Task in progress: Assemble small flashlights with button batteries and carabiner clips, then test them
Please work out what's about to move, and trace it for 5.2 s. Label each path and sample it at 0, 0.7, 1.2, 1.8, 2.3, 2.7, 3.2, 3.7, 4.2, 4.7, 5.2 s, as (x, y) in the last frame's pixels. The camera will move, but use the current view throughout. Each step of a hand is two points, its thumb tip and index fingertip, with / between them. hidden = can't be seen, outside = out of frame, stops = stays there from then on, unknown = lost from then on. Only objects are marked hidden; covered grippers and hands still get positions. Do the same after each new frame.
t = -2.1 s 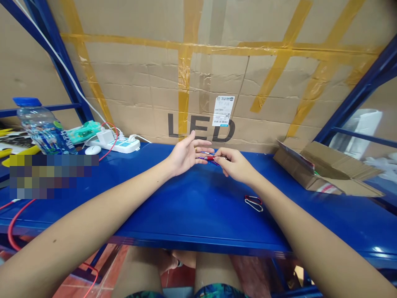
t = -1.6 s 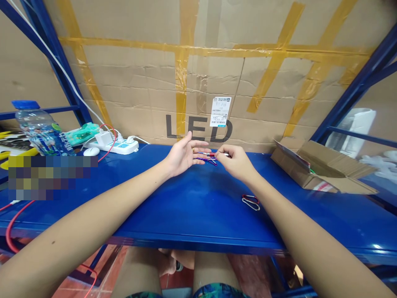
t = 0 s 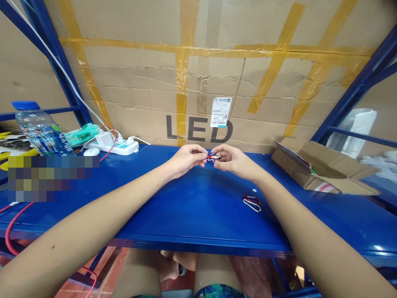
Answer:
red mini flashlight with clip: (212, 157) (211, 158) (211, 162) (210, 161) (206, 144) (201, 149) (201, 150) (200, 150) (200, 151) (199, 154) (201, 154)
left hand: (208, 155)/(208, 155) (206, 155)/(206, 153) (210, 157)/(208, 157) (205, 147)/(203, 152) (188, 141)/(190, 145) (187, 141)/(189, 145) (185, 139)/(189, 145) (189, 143)/(190, 149) (189, 145)/(190, 150) (189, 146)/(190, 151) (186, 148)/(187, 151)
right hand: (213, 167)/(212, 155) (215, 162)/(217, 159) (210, 162)/(211, 168) (211, 163)/(213, 166) (213, 146)/(208, 147) (205, 148)/(202, 149) (203, 148)/(202, 153) (202, 150)/(200, 153) (202, 152)/(200, 154) (202, 154)/(200, 157) (200, 152)/(203, 158)

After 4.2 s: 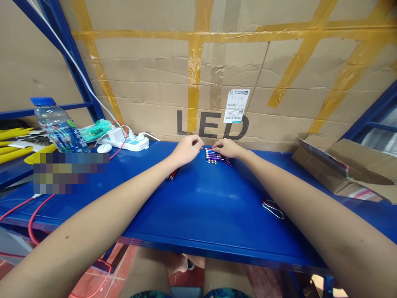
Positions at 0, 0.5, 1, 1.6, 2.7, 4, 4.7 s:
red mini flashlight: (174, 175) (174, 175) (174, 175) (175, 172) (180, 165) (249, 169) (248, 170)
left hand: (202, 142)/(203, 148) (202, 143)/(203, 148) (198, 145)/(199, 149) (177, 162)/(181, 163) (180, 163)/(183, 163) (210, 167)/(215, 168) (206, 166)/(211, 171)
right hand: (214, 149)/(211, 151) (214, 152)/(211, 155) (213, 149)/(216, 156) (188, 193)/(185, 181) (177, 175)/(175, 172) (247, 169)/(235, 164) (246, 172)/(234, 166)

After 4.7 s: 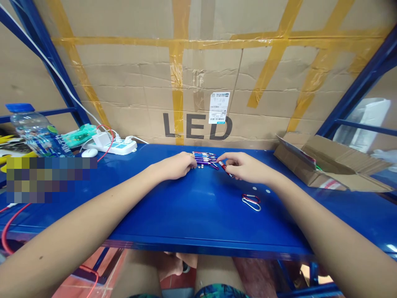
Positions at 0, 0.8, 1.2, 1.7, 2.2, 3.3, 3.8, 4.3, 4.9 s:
red mini flashlight: (225, 167) (225, 168) (224, 168) (220, 170) (217, 171) stops
left hand: (190, 166)/(196, 170) (198, 168)/(203, 169) (194, 168)/(201, 167) (201, 172)/(203, 170) (202, 174)/(201, 175) (202, 168)/(205, 170) (197, 170)/(199, 174) (206, 165)/(207, 167) (206, 165)/(210, 167)
right hand: (225, 169)/(216, 164) (225, 170)/(216, 165) (226, 171)/(216, 165) (222, 175)/(213, 164) (218, 176)/(214, 176) (218, 177)/(213, 176) (213, 174)/(210, 174) (215, 180)/(210, 180) (216, 178)/(211, 177)

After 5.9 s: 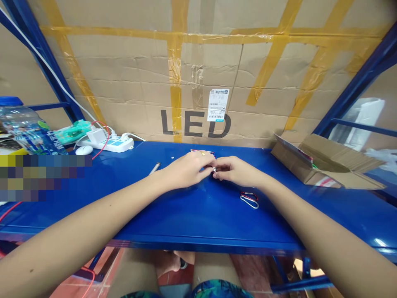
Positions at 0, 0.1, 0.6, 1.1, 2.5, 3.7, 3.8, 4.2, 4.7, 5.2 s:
red mini flashlight: (215, 170) (215, 170) (210, 167) (186, 137) (203, 156) (206, 163) (206, 163) (208, 165) (211, 164) (206, 153)
small flashlight end cap: hidden hidden hidden (190, 164) (208, 155) (211, 165) (211, 164) (212, 166) (214, 164) hidden
left hand: (213, 168)/(214, 170) (214, 169)/(214, 172) (210, 169)/(208, 167) (184, 129)/(184, 130) (209, 159)/(207, 160) (208, 165)/(206, 171) (209, 164)/(208, 169) (210, 165)/(208, 170) (209, 165)/(210, 170) (205, 156)/(211, 154)
right hand: (214, 175)/(212, 176) (214, 175)/(212, 177) (209, 172)/(209, 175) (191, 164)/(190, 168) (208, 154)/(210, 156) (211, 165)/(218, 172) (211, 164)/(219, 172) (212, 166)/(219, 173) (213, 166)/(217, 170) (243, 185)/(241, 180)

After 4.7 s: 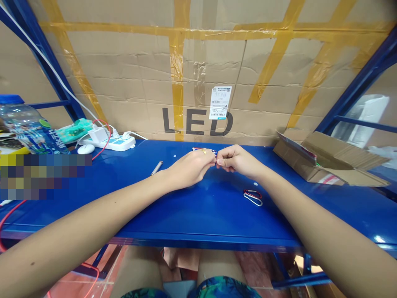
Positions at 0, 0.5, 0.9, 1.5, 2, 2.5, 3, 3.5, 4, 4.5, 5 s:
red mini flashlight: (215, 161) (209, 151) (207, 152) (207, 151) (205, 166) (205, 172) (206, 156) (202, 155) (203, 156) (201, 154) (204, 152)
red carabiner clip: (252, 194) (252, 194) (249, 189) (235, 175) (213, 174) (214, 175) (213, 160) (214, 155) (216, 154) (214, 153) (218, 155)
small flashlight end cap: (217, 162) hidden hidden hidden (209, 166) (209, 173) (209, 158) (208, 154) (209, 154) (208, 153) (212, 154)
left hand: (212, 163)/(213, 168) (208, 153)/(214, 152) (205, 151)/(210, 148) (205, 150)/(210, 147) (205, 171)/(209, 171) (210, 177)/(209, 180) (210, 158)/(208, 162) (212, 158)/(207, 152) (210, 159)/(212, 157) (207, 156)/(208, 155) (210, 156)/(210, 154)
right hand: (216, 164)/(221, 167) (247, 182)/(244, 178) (248, 187)/(246, 185) (237, 176)/(235, 178) (210, 180)/(219, 181) (217, 175)/(218, 179) (211, 156)/(215, 161) (216, 157)/(220, 157) (218, 155)/(220, 159) (218, 154)/(220, 158) (213, 156)/(211, 160)

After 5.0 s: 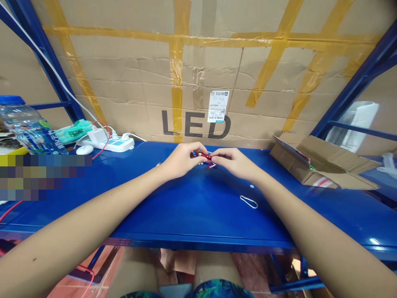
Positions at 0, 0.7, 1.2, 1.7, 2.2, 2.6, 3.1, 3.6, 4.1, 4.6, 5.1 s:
red mini flashlight: (202, 155) (208, 158) (208, 159) (208, 161) (208, 161) (208, 162) (211, 158) (212, 158) (210, 158) (210, 158) (206, 148)
red carabiner clip: (215, 157) hidden hidden hidden hidden (220, 164) (223, 159) (224, 158) (223, 159) (222, 160) (218, 149)
left hand: (207, 158)/(207, 156) (184, 123)/(205, 137) (191, 126)/(208, 142) (192, 128)/(209, 143) (193, 129)/(209, 144) (193, 129)/(209, 145) (192, 129)/(209, 145) (192, 129)/(209, 145) (188, 128)/(207, 143) (198, 134)/(209, 147) (201, 148)/(200, 148)
right hand: (211, 159)/(208, 163) (211, 159)/(209, 165) (209, 161)/(205, 165) (209, 163)/(202, 163) (209, 163)/(202, 164) (208, 166)/(204, 168) (210, 160)/(207, 164) (212, 159)/(211, 165) (211, 160)/(209, 165) (210, 160)/(209, 165) (214, 153)/(214, 151)

